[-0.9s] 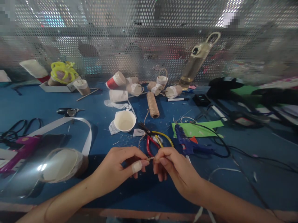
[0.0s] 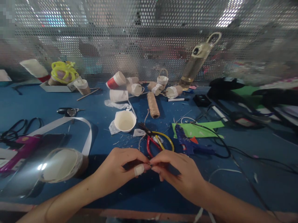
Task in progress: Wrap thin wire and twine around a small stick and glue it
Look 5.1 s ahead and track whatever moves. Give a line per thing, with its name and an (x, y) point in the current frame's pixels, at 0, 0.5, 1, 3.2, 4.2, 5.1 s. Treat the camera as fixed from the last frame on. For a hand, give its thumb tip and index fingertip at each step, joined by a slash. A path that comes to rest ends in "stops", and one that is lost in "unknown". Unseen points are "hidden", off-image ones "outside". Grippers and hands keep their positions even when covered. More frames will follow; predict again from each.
thin twine-wrapped wire stick: (150, 164) (152, 156) (151, 161) (151, 162) (152, 161) (154, 158)
left hand: (149, 167)/(149, 168) (142, 158)/(145, 163) (145, 163)/(149, 163) (147, 172)/(141, 173) (143, 175)/(141, 175) (144, 174)/(141, 174)
right hand: (153, 167)/(150, 165) (161, 154)/(161, 157) (157, 164)/(154, 158) (152, 174)/(151, 176) (153, 171)/(151, 176) (154, 169)/(151, 175)

